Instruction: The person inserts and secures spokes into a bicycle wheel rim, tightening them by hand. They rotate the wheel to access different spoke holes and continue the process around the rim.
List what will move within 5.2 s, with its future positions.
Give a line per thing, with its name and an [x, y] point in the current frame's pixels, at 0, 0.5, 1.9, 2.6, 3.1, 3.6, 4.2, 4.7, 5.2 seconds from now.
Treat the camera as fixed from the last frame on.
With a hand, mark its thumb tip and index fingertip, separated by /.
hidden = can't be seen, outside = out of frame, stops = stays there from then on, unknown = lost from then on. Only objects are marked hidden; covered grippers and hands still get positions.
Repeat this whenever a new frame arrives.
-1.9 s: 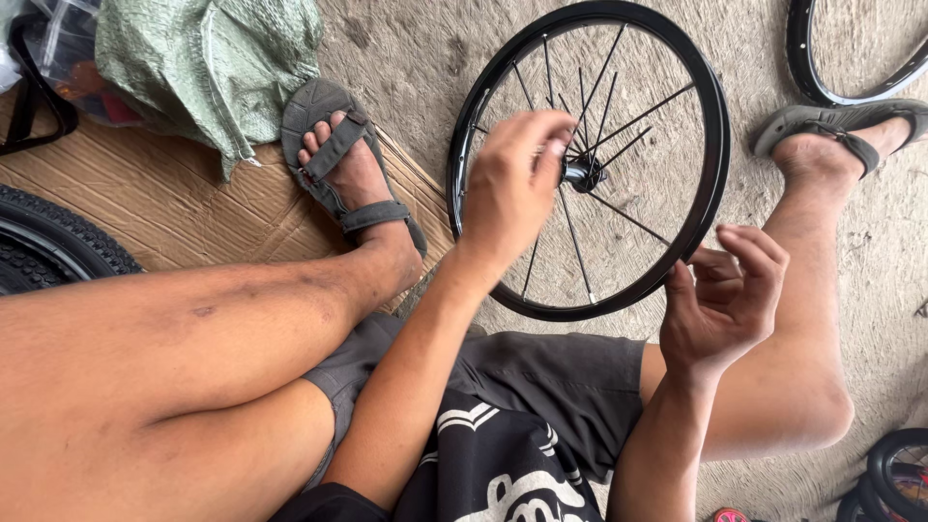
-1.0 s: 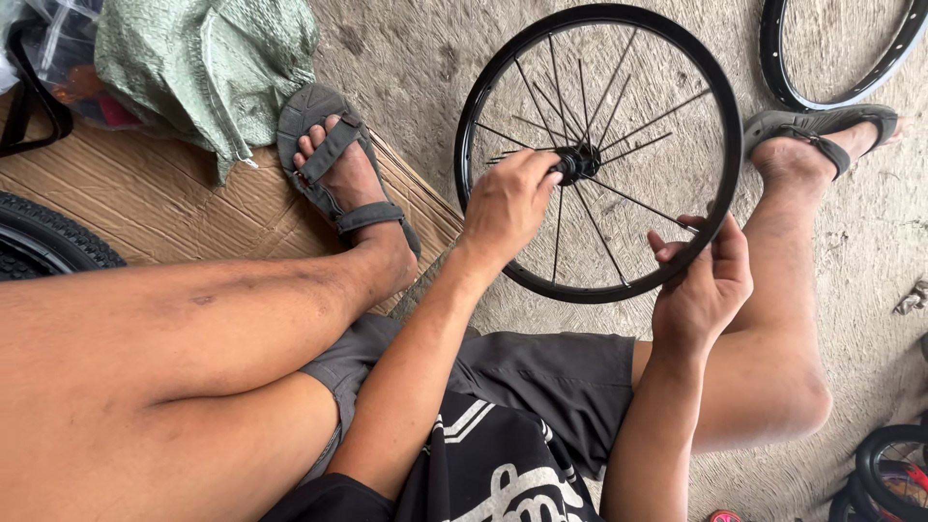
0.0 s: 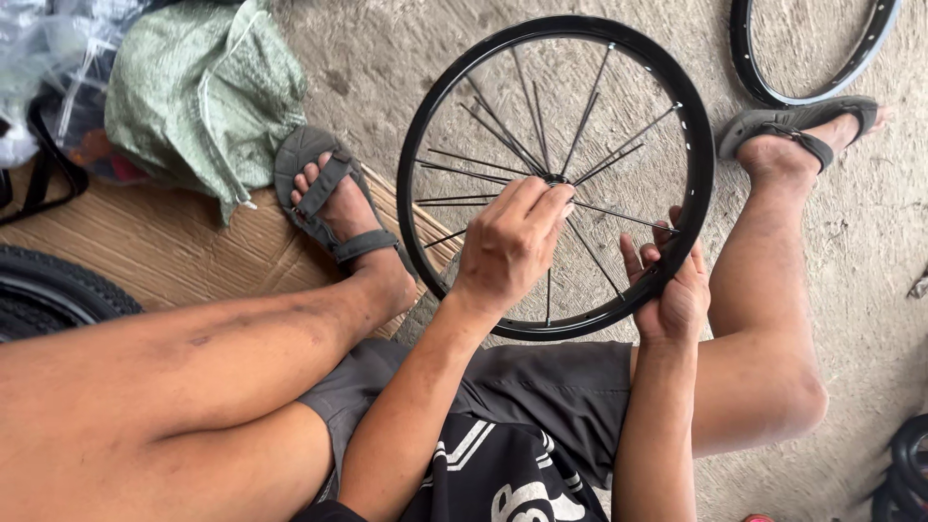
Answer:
black spoked bicycle wheel: [555, 178] [567, 185] [531, 180] [530, 172] [527, 167] [527, 169] [552, 168] [544, 187] [528, 194]
left hand: [565, 204]/[565, 187] [584, 207]/[586, 191] [544, 195]/[551, 177] [552, 186]/[555, 168] [547, 187]/[552, 170] [549, 192]/[557, 171] [550, 187]/[560, 168] [553, 209]/[563, 191] [547, 207]/[552, 194]
right hand: [678, 232]/[680, 208] [705, 234]/[689, 213] [626, 242]/[629, 221] [637, 229]/[643, 209] [643, 220]/[645, 201] [644, 195]/[637, 206] [557, 332]/[551, 325] [653, 236]/[657, 214] [592, 243]/[591, 236]

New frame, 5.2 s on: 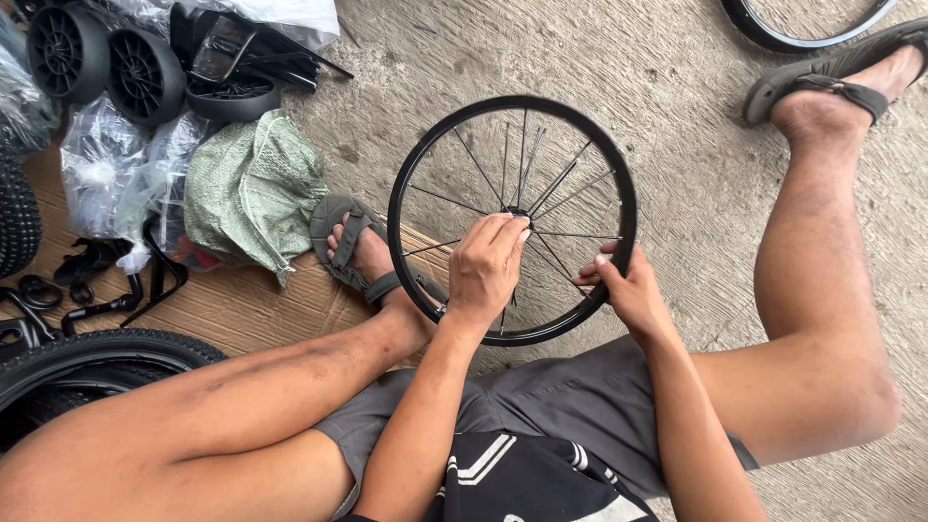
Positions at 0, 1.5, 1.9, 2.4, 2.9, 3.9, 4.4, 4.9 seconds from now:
black spoked bicycle wheel: [513, 220] [612, 380] [622, 380] [624, 331] [632, 327] [658, 314] [696, 343] [678, 341]
left hand: [523, 233]/[523, 218] [417, 463]/[413, 409] [439, 508]/[366, 400] [398, 435]/[305, 449] [581, 134]/[545, 47] [557, 163]/[515, 77] [553, 218]/[520, 118] [727, 56]/[638, 127]
right hand: [602, 256]/[603, 248] [759, 461]/[749, 446] [754, 474]/[748, 473] [710, 475]/[699, 450] [728, 462]/[722, 438] [834, 246]/[826, 243] outside/[837, 100] [852, 61]/[792, 133]

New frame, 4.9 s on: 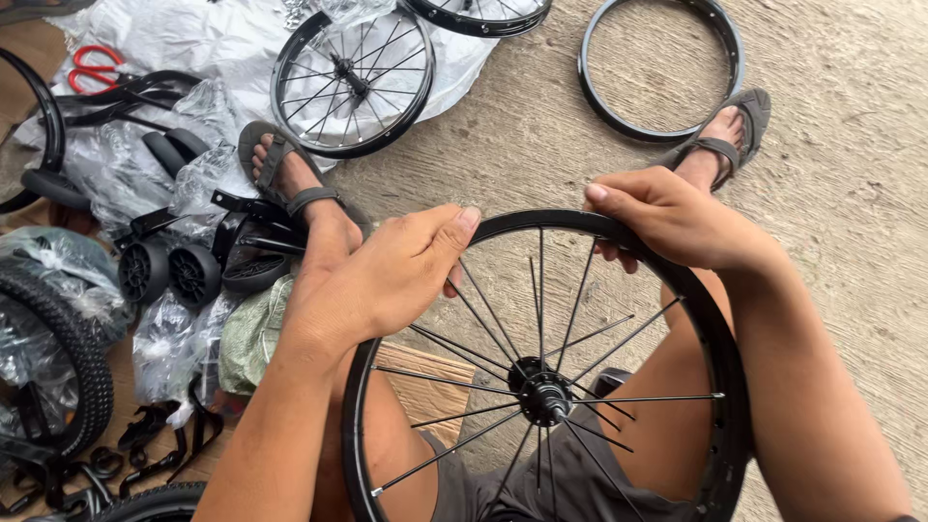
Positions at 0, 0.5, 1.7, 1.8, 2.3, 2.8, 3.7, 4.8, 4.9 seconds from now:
black spoked bicycle wheel: [542, 391] [534, 397] [530, 392] [530, 394] [527, 390] [525, 394] [525, 405] [531, 420] [531, 420]
left hand: [479, 213]/[465, 254] [447, 218]/[463, 240] [441, 217]/[430, 254] [437, 223]/[425, 262] [429, 215]/[411, 256] [420, 214]/[408, 245] [423, 213]/[406, 253] [420, 221]/[399, 251] [422, 221]/[398, 252]
right hand: [592, 186]/[592, 229] [586, 195]/[577, 235] [581, 205]/[578, 246] [581, 205]/[581, 247] [579, 202]/[584, 246] [584, 195]/[587, 243] [588, 187]/[587, 235] [594, 186]/[582, 224] [594, 188]/[581, 224]

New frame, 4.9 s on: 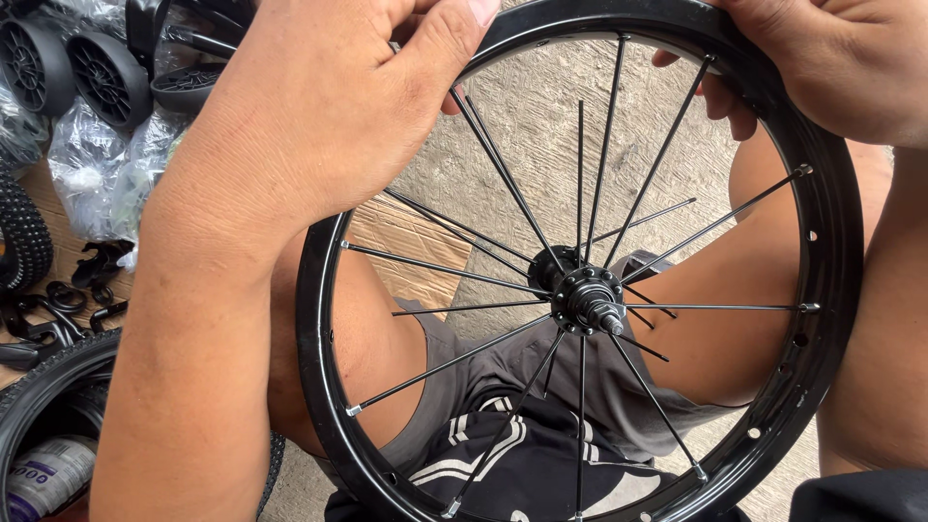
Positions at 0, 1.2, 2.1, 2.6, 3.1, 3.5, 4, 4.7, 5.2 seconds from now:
black spoked bicycle wheel: [579, 287] [586, 270] [619, 266] [537, 258] [516, 261] [531, 257] stops
left hand: outside/[438, 51] outside/[463, 28] [713, 429]/[709, 384] [663, 439]/[660, 418] [663, 451]/[666, 430] [707, 472]/[697, 443] [700, 447]/[716, 428] [708, 445]/[719, 417] [704, 451]/[712, 415]
right hand: outside/[676, 45] outside/[723, 47] outside/[764, 33] [787, 445]/[790, 428] [663, 470]/[668, 449] [674, 459]/[681, 443] [671, 453]/[682, 434] [666, 450]/[680, 430] [667, 449]/[687, 427]

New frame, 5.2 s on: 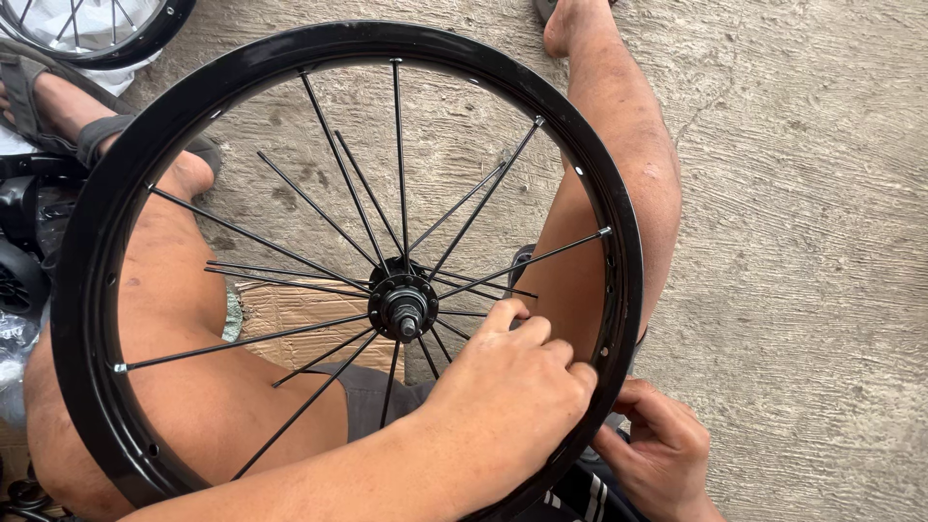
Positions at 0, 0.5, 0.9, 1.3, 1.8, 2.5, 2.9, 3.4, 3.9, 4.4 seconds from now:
black spoked bicycle wheel: [386, 293] [389, 290] [391, 289] [394, 288] [396, 287] [398, 286] [403, 285] [416, 276] [413, 276] [403, 281]
left hand: [568, 415]/[568, 379] [565, 414]/[555, 389] [561, 408]/[553, 390] [563, 408]/[557, 392] [574, 410]/[568, 382] [557, 402]/[558, 386] [568, 401]/[567, 379] [435, 305]/[454, 276] [464, 309]/[467, 299] [577, 354]/[570, 339]
right hand: [583, 420]/[594, 392] [587, 416]/[600, 393] [587, 413]/[601, 386] [588, 414]/[603, 385] [592, 412]/[609, 388] [589, 409]/[606, 385] [593, 405]/[606, 381] [606, 385]/[612, 372] [611, 379]/[614, 367] [640, 364]/[644, 347]

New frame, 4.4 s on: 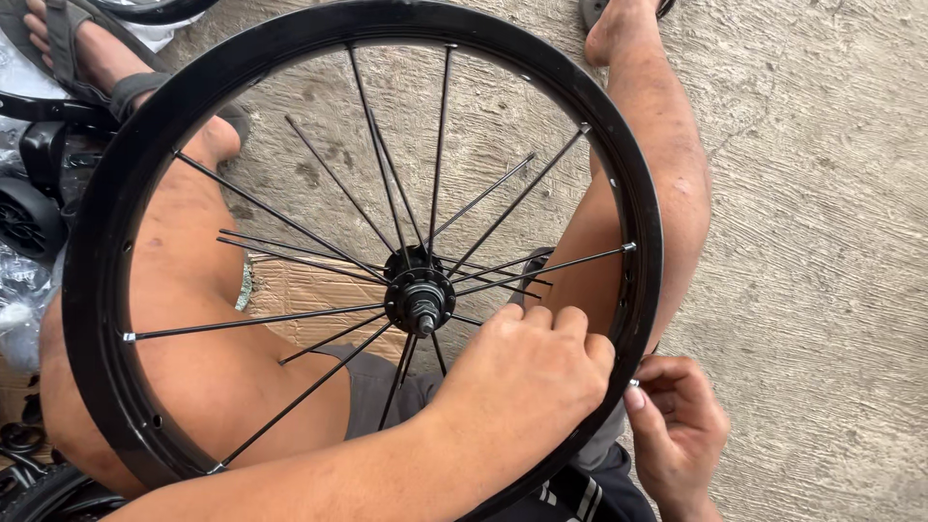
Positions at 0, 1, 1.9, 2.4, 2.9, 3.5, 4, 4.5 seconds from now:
left hand: [571, 375]/[565, 359] [585, 370]/[582, 353] [585, 370]/[581, 357] [592, 365]/[590, 353] [595, 367]/[591, 350] [596, 363]/[588, 345] stops
right hand: [632, 390]/[639, 373] [624, 369]/[631, 348] [621, 367]/[627, 348] [620, 368]/[623, 359] [618, 368]/[624, 357] [615, 366]/[624, 351] stops

